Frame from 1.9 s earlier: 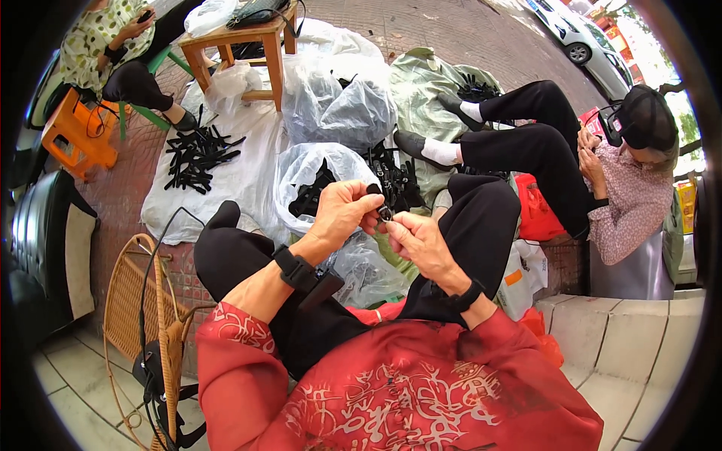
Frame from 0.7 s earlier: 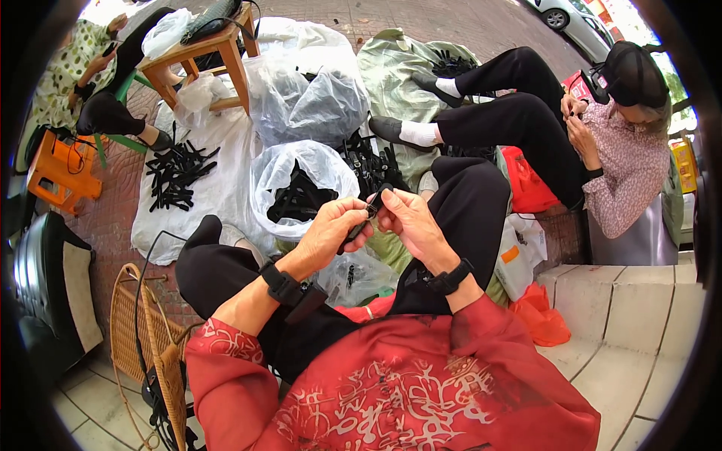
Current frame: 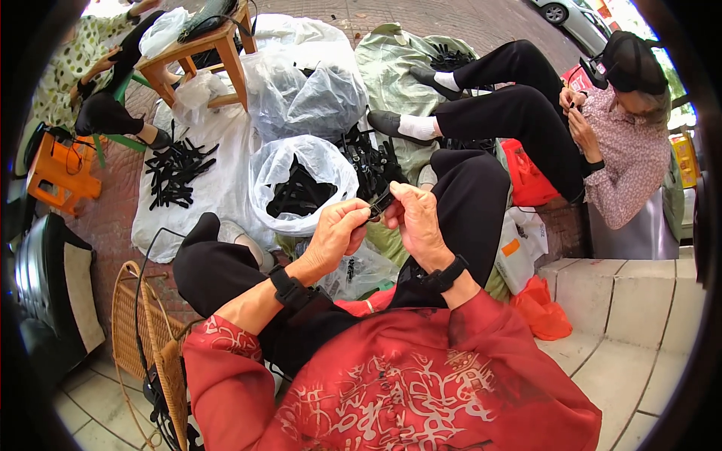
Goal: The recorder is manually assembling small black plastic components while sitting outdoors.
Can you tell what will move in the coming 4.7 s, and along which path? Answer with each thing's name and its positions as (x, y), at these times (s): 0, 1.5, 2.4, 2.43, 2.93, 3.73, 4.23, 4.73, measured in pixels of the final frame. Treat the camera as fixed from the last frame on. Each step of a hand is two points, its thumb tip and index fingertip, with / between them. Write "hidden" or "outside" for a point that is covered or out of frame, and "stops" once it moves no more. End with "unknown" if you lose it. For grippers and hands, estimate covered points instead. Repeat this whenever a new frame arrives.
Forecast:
black strap with metal buckle: (378, 206) (376, 227) (373, 221) (371, 222) (347, 204) (377, 171) hidden hidden
left hand: (366, 209)/(371, 219) (367, 226)/(367, 236) (367, 216)/(369, 232) (367, 218)/(368, 234) (341, 196)/(347, 200) (211, 166)/(229, 153) (215, 150)/(235, 148) (210, 168)/(231, 165)
right hand: (396, 184)/(389, 204) (371, 219)/(382, 228) (373, 207)/(380, 218) (372, 209)/(379, 220) (356, 223)/(351, 221) (375, 171)/(379, 170) (368, 153)/(366, 154) (295, 223)/(289, 210)

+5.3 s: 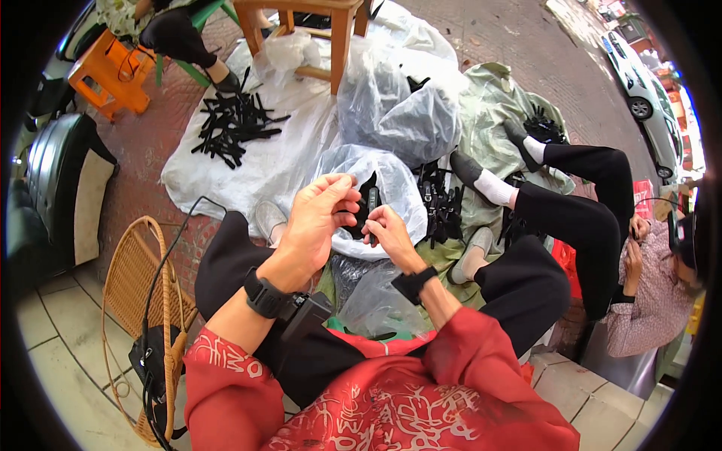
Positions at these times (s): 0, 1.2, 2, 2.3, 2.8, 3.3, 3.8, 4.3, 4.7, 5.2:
black strap: (372, 211) (428, 256) (383, 211) (372, 212) (390, 226) (396, 231) (405, 227) (393, 223) (398, 239) (404, 282)
small metal buckle: hidden hidden hidden hidden hidden hidden hidden hidden (418, 304) (443, 268)
left hand: (342, 177)/(352, 180) (435, 263)/(446, 229) (391, 192)/(398, 187) (381, 204)/(390, 189) (395, 219)/(403, 205) (403, 225)/(409, 207) (411, 216)/(418, 207) (405, 210)/(412, 211) (408, 234)/(415, 219) (433, 266)/(435, 261)
right hand: (371, 222)/(373, 219) (457, 232)/(449, 224) (377, 290)/(375, 282) (370, 297)/(364, 283) (370, 284)/(369, 278) (371, 288)/(370, 283) (371, 289)/(375, 292) (395, 313)/(397, 320) (423, 311)/(417, 314) (443, 274)/(450, 272)

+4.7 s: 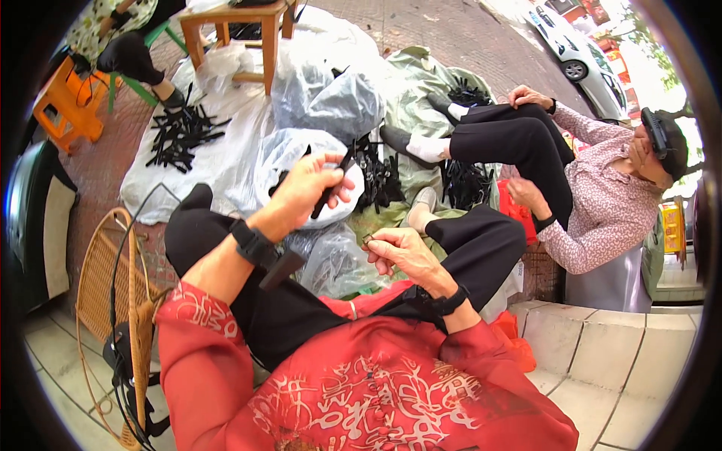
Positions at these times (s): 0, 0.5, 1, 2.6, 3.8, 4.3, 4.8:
black strap: (334, 180) (346, 217) (355, 209) (380, 320) (367, 313) (390, 314) (408, 321)
small metal buckle: (367, 240) (381, 200) hidden hidden (315, 176) (358, 157) hidden
left hand: (341, 172)/(346, 162) (369, 196)/(371, 194) (365, 190)/(364, 204) (278, 165)/(279, 167) (313, 177)/(317, 173) (353, 158)/(359, 156) (272, 149)/(273, 148)
right hand: (372, 244)/(369, 252) (382, 205)/(388, 203) (369, 205)/(377, 205) (385, 323)/(384, 332) (372, 318)/(378, 326) (395, 320)/(390, 329) (412, 328)/(409, 338)

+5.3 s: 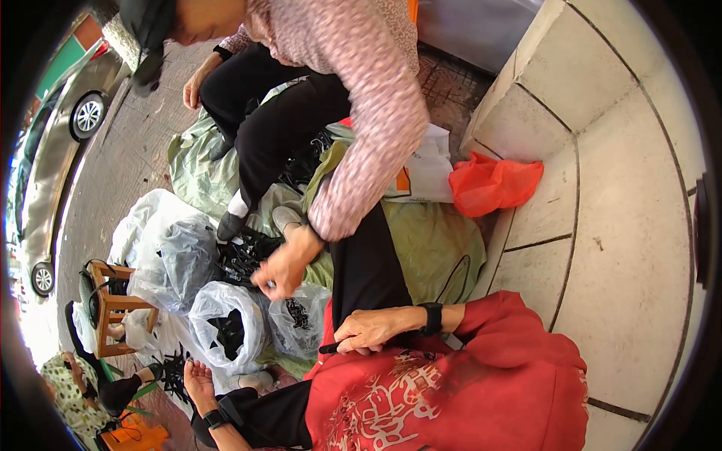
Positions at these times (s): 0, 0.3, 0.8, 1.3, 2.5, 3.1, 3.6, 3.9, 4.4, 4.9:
black strap: (336, 346) (333, 329) (400, 193) (385, 187) (335, 219) (345, 203) (334, 184) (212, 354) (317, 302) (294, 331)
small metal buckle: hidden hidden hidden hidden hidden hidden (199, 345) (190, 346) (198, 352) (217, 349)
white bag with orange label: (424, 167) (424, 167) (424, 167) (410, 161) (382, 178) (394, 182) stops
left hand: (186, 362)/(189, 360) (184, 362)/(186, 359) (195, 390)/(197, 389) (199, 401)/(202, 401) (213, 399)/(216, 399) (203, 382)/(206, 379) (197, 355)/(200, 344) (188, 351)/(190, 341) (195, 358)/(197, 349) (213, 351)/(216, 345)
right hand: (342, 350)/(359, 351) (343, 329)/(350, 337) (392, 202)/(397, 192) (389, 183)/(389, 184) (344, 214)/(344, 215) (340, 206)/(348, 207) (329, 196)/(326, 198) (208, 354)/(211, 352) (313, 307)/(317, 306) (288, 331)/(291, 329)

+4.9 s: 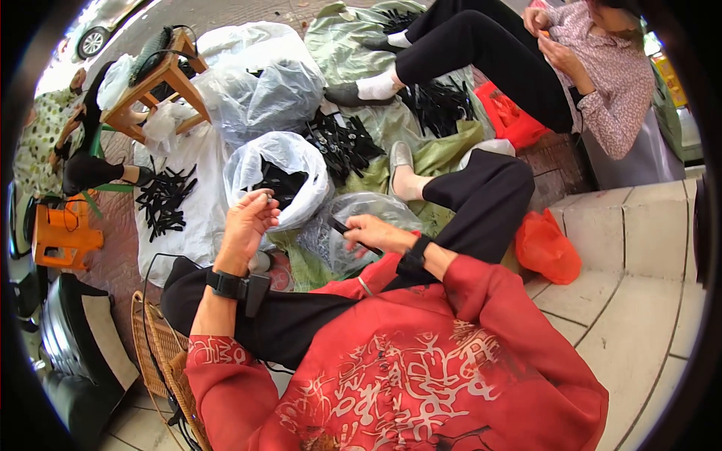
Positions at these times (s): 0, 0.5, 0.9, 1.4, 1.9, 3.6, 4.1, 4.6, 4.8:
black strap: (353, 236) (337, 205) (319, 211) (319, 215) (313, 216) (327, 214) (326, 218) (315, 211) (319, 213)
small metal buckle: (269, 195) (291, 188) (277, 193) (285, 195) (290, 198) (303, 199) (310, 206) (301, 199) (306, 200)
left hand: (263, 195)/(270, 190) (286, 190)/(292, 182) (269, 194)/(275, 189) (277, 194)/(281, 191) (285, 197)/(293, 196) (296, 199)/(306, 191) stops
right hand: (349, 231)/(349, 232) (335, 201)/(327, 204) (317, 206)/(310, 194) (315, 216)/(309, 206) (309, 214)/(304, 208) unknown

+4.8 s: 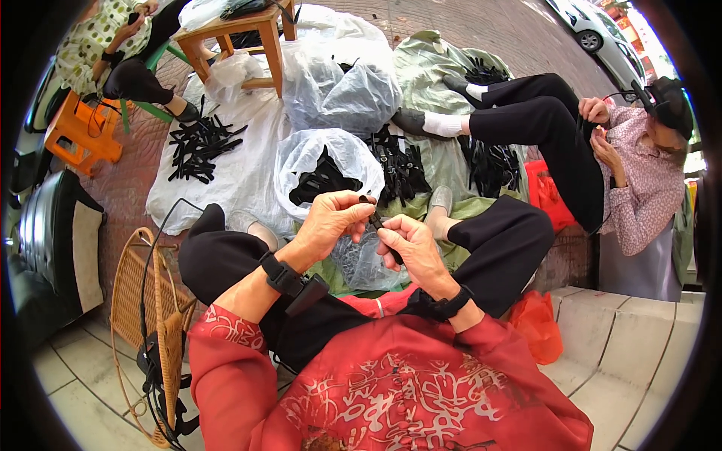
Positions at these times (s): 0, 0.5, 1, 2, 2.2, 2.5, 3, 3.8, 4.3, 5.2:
black strap: (380, 229) (385, 210) (372, 211) (377, 223) (379, 219) (380, 223) (396, 220) (400, 233) (400, 234) (405, 239)
small metal buckle: (372, 212) (382, 197) (377, 198) (382, 214) (380, 214) (383, 218) (388, 217) (385, 234) (387, 235) (390, 242)
left hand: (370, 206)/(374, 205) (364, 197)/(370, 198) (375, 208)/(375, 208) (379, 224)/(381, 223) (377, 223)/(377, 224) (380, 223)/(374, 227) (364, 197)/(368, 198) (375, 235)/(378, 235) (374, 236)/(379, 236) (382, 245)/(380, 246)
right hand: (384, 231)/(380, 232) (386, 213)/(382, 214) (399, 214)/(399, 207) (391, 207)/(384, 202) (391, 214)/(382, 205) (389, 225)/(380, 211) (393, 227)/(395, 210) (392, 241)/(389, 226) (394, 242)/(390, 226) (396, 248)/(392, 234)

